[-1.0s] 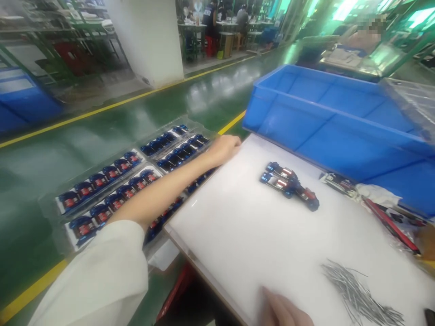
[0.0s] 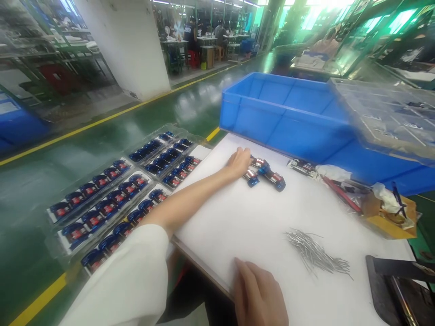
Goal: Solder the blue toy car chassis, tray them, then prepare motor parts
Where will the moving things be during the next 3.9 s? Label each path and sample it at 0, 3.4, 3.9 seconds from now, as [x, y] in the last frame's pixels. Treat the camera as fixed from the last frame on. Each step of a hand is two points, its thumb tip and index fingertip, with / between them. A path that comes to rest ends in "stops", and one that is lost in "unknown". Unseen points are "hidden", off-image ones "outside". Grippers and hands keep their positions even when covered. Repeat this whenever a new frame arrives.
blue toy car chassis: [249, 174] [197, 156] [197, 156]
blue toy car chassis: [275, 179] [271, 181] [263, 183]
left hand: [251, 160]/[248, 158] [263, 179]/[264, 174] [253, 190]/[257, 179]

